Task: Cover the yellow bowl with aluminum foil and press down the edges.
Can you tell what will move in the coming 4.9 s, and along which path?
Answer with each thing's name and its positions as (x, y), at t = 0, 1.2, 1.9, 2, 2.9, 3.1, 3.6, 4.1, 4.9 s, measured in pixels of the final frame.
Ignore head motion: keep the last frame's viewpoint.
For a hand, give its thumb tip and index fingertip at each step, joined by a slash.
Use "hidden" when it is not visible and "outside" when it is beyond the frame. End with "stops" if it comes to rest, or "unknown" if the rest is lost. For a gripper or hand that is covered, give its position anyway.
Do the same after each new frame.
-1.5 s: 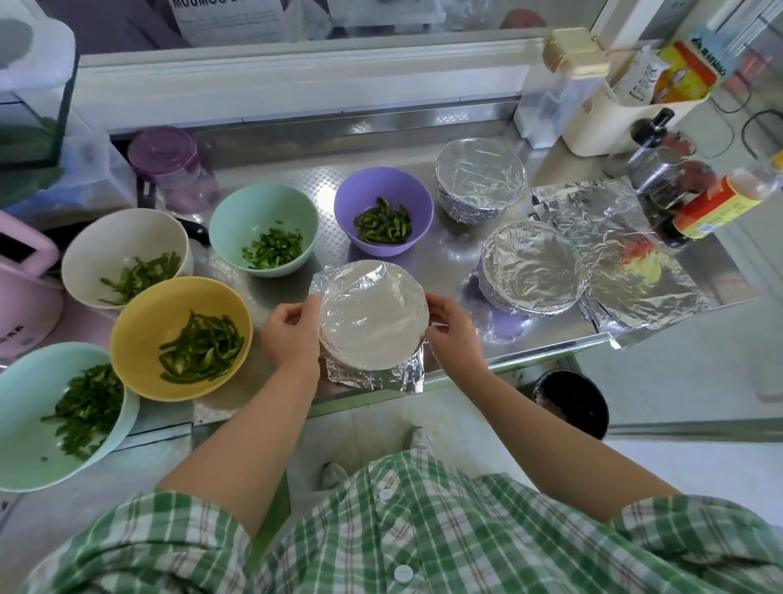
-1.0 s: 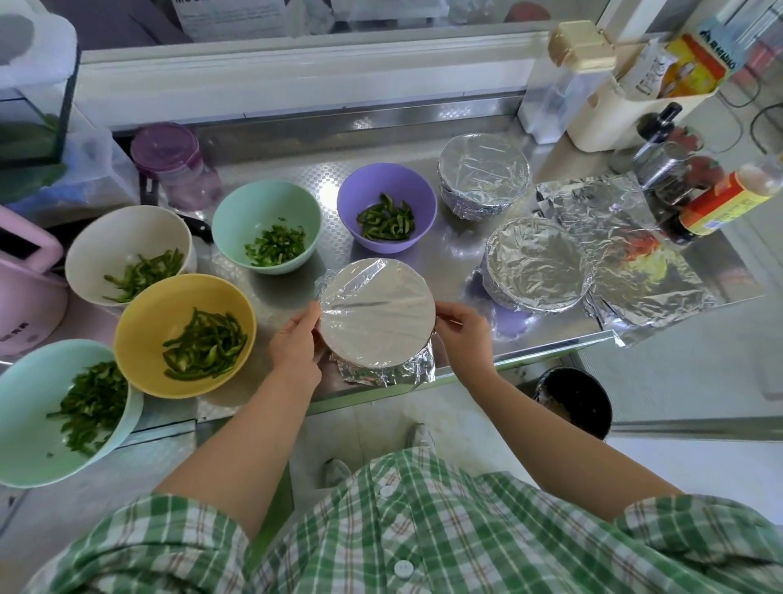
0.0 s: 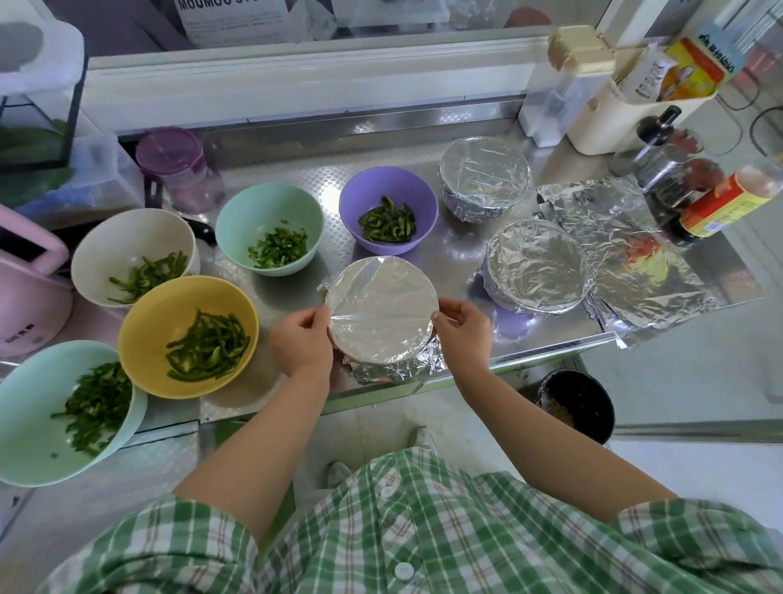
left hand: (321, 306)/(319, 308) (325, 308)/(325, 311) (328, 317)/(328, 318) (329, 318)/(330, 319) (332, 319)/(332, 323) (338, 326)/(339, 331) (342, 334)/(344, 341) (341, 336)/(343, 340) (341, 337)/(349, 326)
right hand: (436, 315)/(436, 306) (439, 350)/(421, 315) (432, 335)/(430, 331) (437, 335)/(433, 329) (429, 353)/(417, 339) (423, 347)/(420, 322) (427, 332)/(428, 323) (424, 319)/(420, 326) (422, 319)/(424, 310)

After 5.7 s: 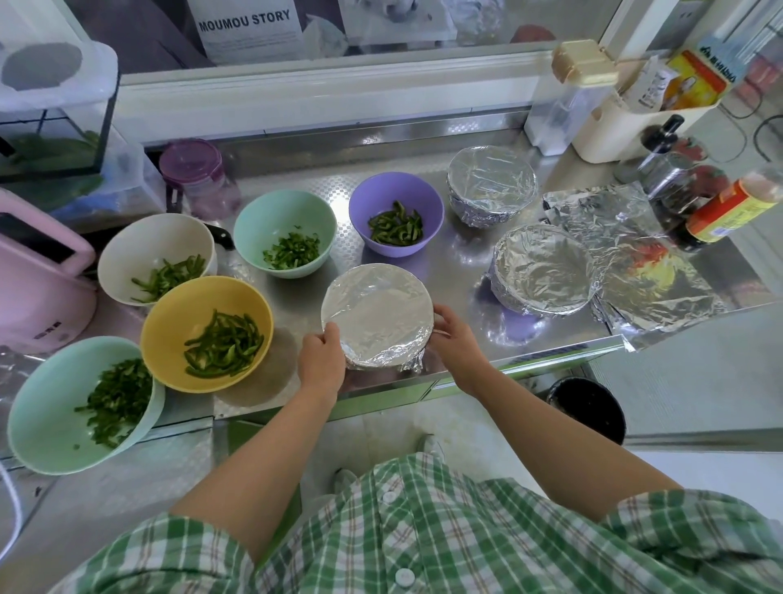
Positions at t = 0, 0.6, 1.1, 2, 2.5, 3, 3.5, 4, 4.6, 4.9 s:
foil-covered bowl: (377, 316) (377, 315) (376, 309) (379, 309) (376, 307) (380, 311) (381, 320) (376, 332) stops
left hand: (333, 320)/(338, 338) (328, 327)/(338, 325) (334, 327)/(337, 324) (339, 335)/(336, 327) (343, 337)/(339, 333) (330, 295)/(340, 296) (321, 328)/(332, 341) (315, 317)/(331, 333) (317, 324)/(336, 336) (317, 324)/(337, 331)
right hand: (422, 338)/(417, 311) (428, 334)/(424, 337) (414, 365)/(417, 333) (427, 344)/(418, 336) (426, 329)/(416, 341) (432, 316)/(421, 330) (435, 311)/(436, 328) (420, 299)/(413, 305) (430, 332)/(423, 341) (429, 327)/(433, 338)

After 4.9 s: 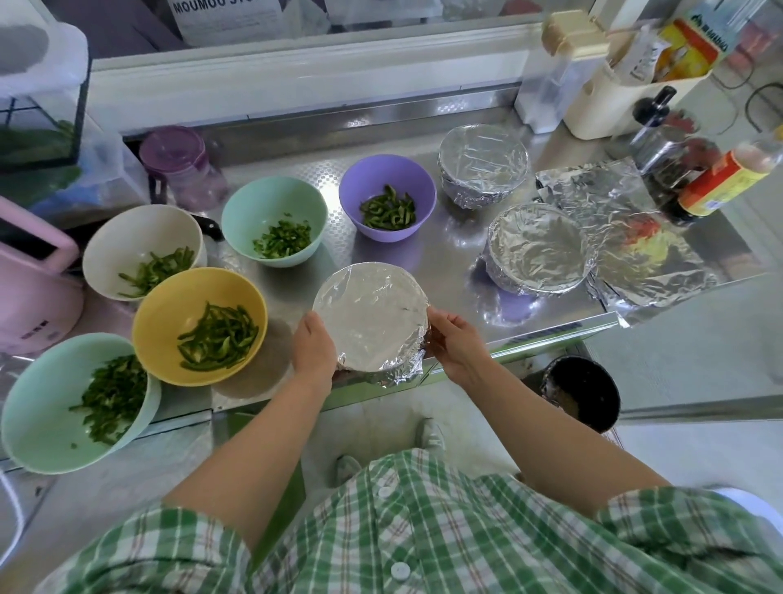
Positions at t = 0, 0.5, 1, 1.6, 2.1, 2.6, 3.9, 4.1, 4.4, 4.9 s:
foil-covered bowl: (371, 318) (371, 312) (371, 313) (372, 312) (372, 308) (371, 307) (373, 301) stops
left hand: (312, 313)/(333, 319) (313, 325)/(327, 321) (315, 324)/(327, 321) (315, 327)/(330, 325) (316, 326)/(329, 321) (321, 306)/(327, 276) (324, 324)/(336, 292) (329, 322)/(337, 292) (329, 318)/(335, 297) (322, 315)/(327, 308)
right hand: (425, 311)/(429, 321) (426, 333)/(420, 311) (432, 328)/(421, 334) (426, 326)/(426, 328) (412, 350)/(406, 323) (418, 338)/(416, 317) (419, 322)/(408, 317) (426, 319)/(411, 308) (428, 316)/(414, 317) (431, 313)/(427, 278)

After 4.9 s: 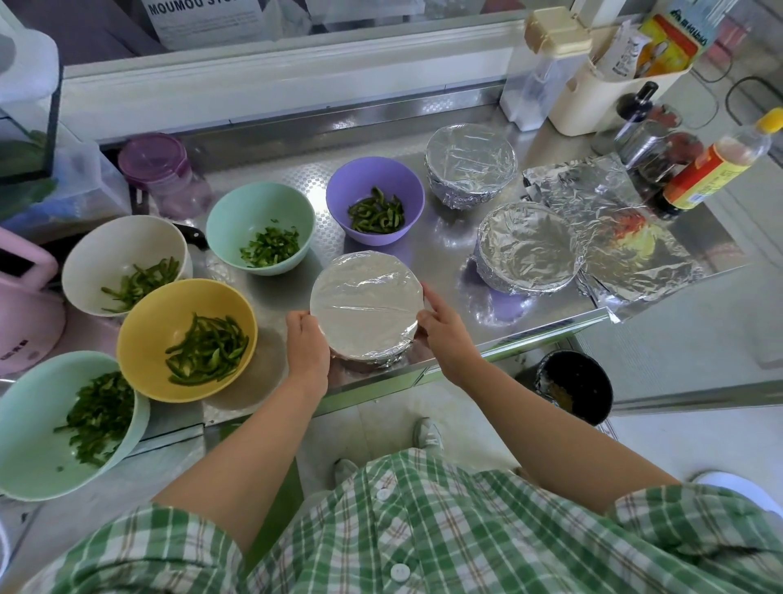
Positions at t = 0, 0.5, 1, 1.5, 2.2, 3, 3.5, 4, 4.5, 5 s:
left hand: (314, 323)/(318, 315) (318, 326)/(319, 313) (318, 315)/(332, 307) (306, 325)/(323, 330) (305, 312)/(318, 325) (309, 313)/(311, 321) (309, 309)/(306, 311) (308, 302)/(307, 305) (315, 291)/(306, 283) (319, 291)/(317, 286)
right hand: (424, 317)/(418, 281) (420, 313)/(401, 294) (425, 298)/(415, 299) (413, 271)/(401, 264) (405, 278)/(409, 276) (409, 278)/(411, 275) (401, 244)/(397, 245) (392, 268)/(399, 271) (414, 276)/(423, 282) (423, 313)/(430, 315)

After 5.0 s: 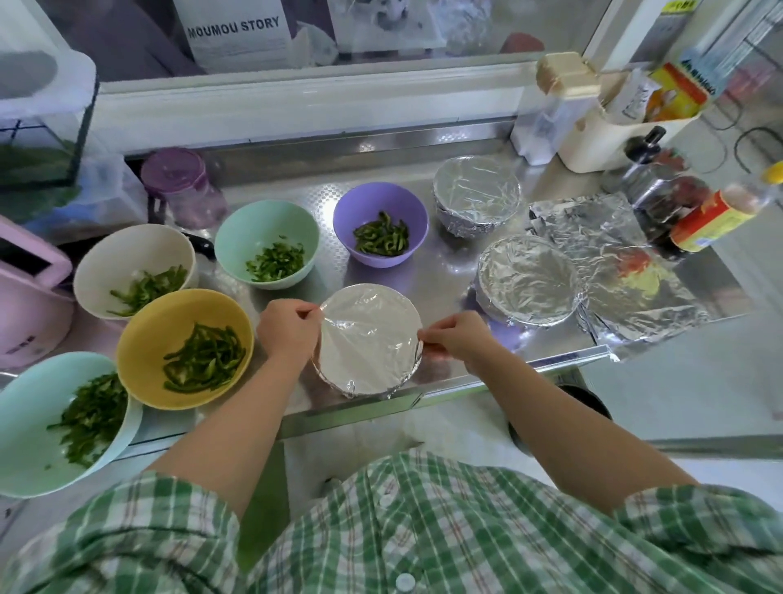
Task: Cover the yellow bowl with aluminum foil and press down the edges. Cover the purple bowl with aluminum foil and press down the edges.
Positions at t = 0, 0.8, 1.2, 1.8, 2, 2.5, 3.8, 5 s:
foil-covered bowl: (367, 339) (367, 320) (371, 320) (368, 320) (367, 318) (370, 321) (408, 319) (488, 234)
left hand: (317, 309)/(316, 304) (326, 340)/(335, 343) (315, 316)/(325, 305) (313, 320)/(330, 317) (311, 323)/(325, 325) (313, 322)/(328, 326) (345, 304)/(360, 314) (375, 242)/(382, 261)
right hand: (418, 338)/(425, 340) (417, 344)/(416, 336) (405, 364)/(405, 357) (416, 327)/(411, 347) (418, 325)/(411, 334) (430, 321)/(420, 323) (449, 343)/(435, 342) (522, 275)/(489, 275)

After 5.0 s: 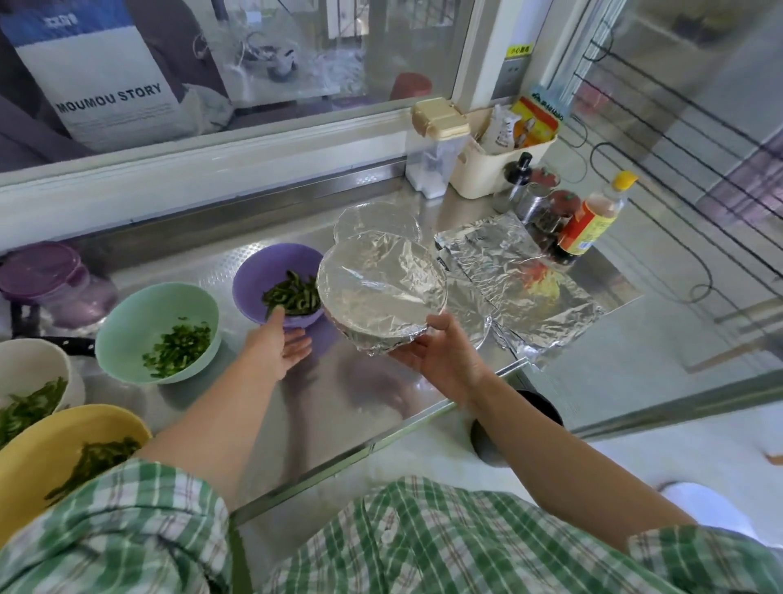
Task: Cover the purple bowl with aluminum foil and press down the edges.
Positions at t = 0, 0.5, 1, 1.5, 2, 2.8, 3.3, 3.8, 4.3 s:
foil-covered bowl: (382, 289) (396, 276) (348, 292) (343, 293) (309, 302) (276, 295) stops
purple bowl of green pepper strips: (280, 285) (289, 311) (295, 408) (296, 421) (298, 424) (298, 424) (313, 398) (332, 382) (332, 382)
left hand: (284, 307)/(297, 323) (281, 352)/(285, 353) (247, 452)/(256, 463) (236, 437)/(237, 428) (228, 317)/(241, 330) (215, 337)/(230, 350) (266, 381)/(275, 413) (309, 353)/(322, 345) (531, 334)/(535, 330)
right hand: (423, 322)/(399, 321) (432, 314)/(412, 313) (384, 327)/(374, 329) (373, 322)/(373, 326) (331, 315)/(325, 324) (322, 328)/(323, 332) (360, 380)/(346, 385) (414, 372)/(405, 377) (584, 335)/(570, 329)

